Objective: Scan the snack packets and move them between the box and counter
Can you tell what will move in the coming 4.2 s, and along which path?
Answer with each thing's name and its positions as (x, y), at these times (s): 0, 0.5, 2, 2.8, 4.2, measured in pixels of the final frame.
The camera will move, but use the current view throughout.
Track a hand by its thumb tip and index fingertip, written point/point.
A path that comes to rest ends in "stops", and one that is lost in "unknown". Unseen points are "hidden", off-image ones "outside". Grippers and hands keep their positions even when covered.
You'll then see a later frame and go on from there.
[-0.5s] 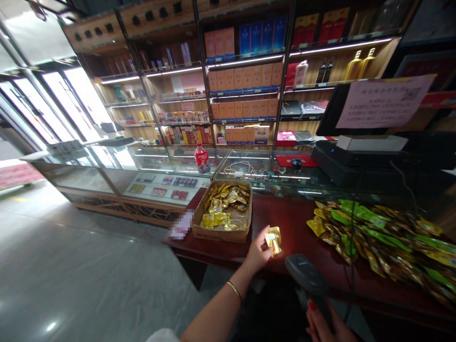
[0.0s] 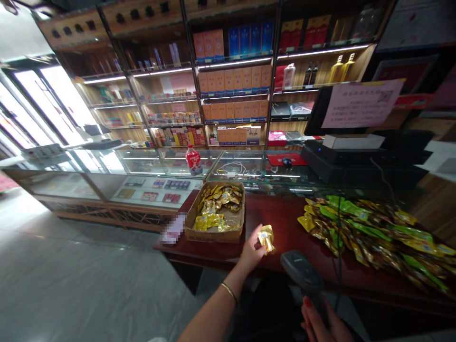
handheld barcode scanner: hidden (303, 275) (282, 255) (279, 253) (291, 281)
gold foil snack packet: (266, 238) (266, 239) (267, 239) (267, 239) (269, 248)
left hand: (268, 249)/(263, 225) (268, 248)/(263, 225) (269, 247)/(267, 229) (269, 248)/(267, 231) (265, 246)/(272, 237)

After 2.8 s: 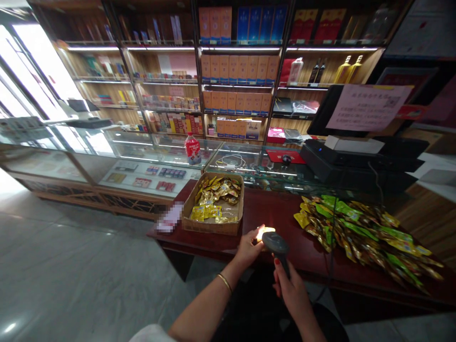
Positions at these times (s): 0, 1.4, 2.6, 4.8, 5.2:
handheld barcode scanner: (276, 247) (286, 273) (301, 279) hidden (297, 270)
gold foil snack packet: (264, 233) (266, 242) (274, 225) hidden hidden
yellow snack packet: hidden hidden hidden (250, 216) (260, 239)
left hand: (265, 242)/(265, 225) (263, 240)/(270, 231) (274, 227)/(267, 218) (252, 214)/(247, 200) (261, 231)/(261, 224)
right hand: (278, 260)/(274, 265) (288, 290)/(284, 277) (301, 297)/(295, 293) unknown

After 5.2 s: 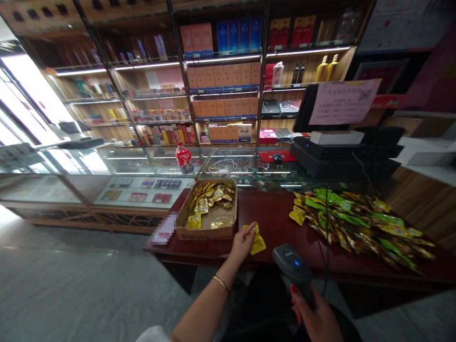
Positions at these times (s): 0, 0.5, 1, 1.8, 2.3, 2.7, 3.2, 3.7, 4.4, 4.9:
handheld barcode scanner: (293, 266) (283, 257) (284, 258) hidden hidden hidden (297, 272) (285, 261) (279, 257) (274, 256)
yellow snack packet: (255, 239) (257, 244) (257, 243) (320, 241) stops
yellow snack packet: (194, 221) (194, 221) (194, 221) (194, 221) (214, 226) (231, 231) (254, 236) (254, 238) (253, 242) (251, 244)
left hand: (256, 232)/(256, 224) (259, 240)/(258, 225) (258, 240)/(259, 225) (300, 232)/(297, 214) (200, 226)/(197, 217) (207, 215)/(198, 196) (260, 242)/(255, 222) (258, 245)/(255, 224) (255, 239)/(259, 231) (256, 238)/(254, 228)
right hand: (292, 287)/(290, 290) (282, 275)/(281, 278) (283, 277)/(282, 276) unknown

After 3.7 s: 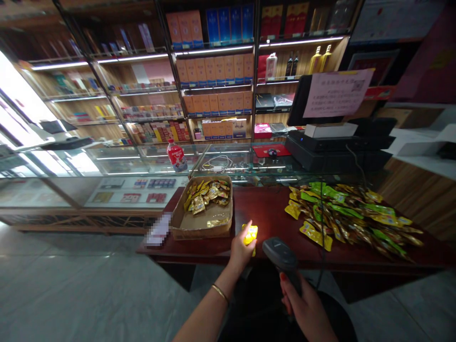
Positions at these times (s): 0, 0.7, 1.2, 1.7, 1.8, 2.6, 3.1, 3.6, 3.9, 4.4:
handheld barcode scanner: (281, 257) (275, 254) (270, 253) (271, 253) (271, 251) (273, 252) (272, 256) (275, 254) (291, 258) (290, 265)
left hand: (254, 242)/(251, 222) (251, 236)/(255, 228) (252, 236)/(250, 225) (252, 239)/(252, 225) (252, 240)/(253, 226) (254, 238)/(256, 230) (254, 240)/(254, 227) (253, 248)/(254, 223) (258, 241)/(255, 222) (253, 228)/(251, 220)
right hand: (282, 275)/(280, 274) (276, 268)/(273, 266) (271, 267)/(269, 271) (271, 266)/(268, 273) (271, 264)/(268, 272) (272, 268)/(271, 271) (271, 271)/(270, 272) (273, 272)/(277, 267) (286, 276)/(289, 273) (289, 284)/(289, 273)

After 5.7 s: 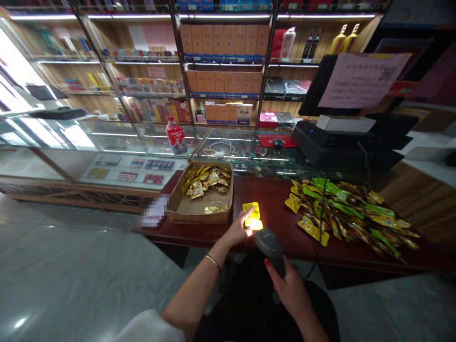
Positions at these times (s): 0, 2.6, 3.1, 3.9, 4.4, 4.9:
handheld barcode scanner: (270, 247) hidden hidden (288, 259) (275, 247) (270, 242)
yellow snack packet: (252, 217) (217, 186) (221, 192) stops
left hand: (251, 231)/(256, 210) (206, 193)/(211, 190) unknown

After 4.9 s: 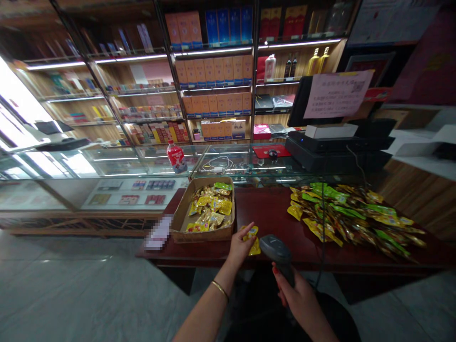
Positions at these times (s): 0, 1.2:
yellow snack packet: (252, 238) (298, 211)
left hand: (255, 237)/(254, 223) (262, 191)/(265, 180)

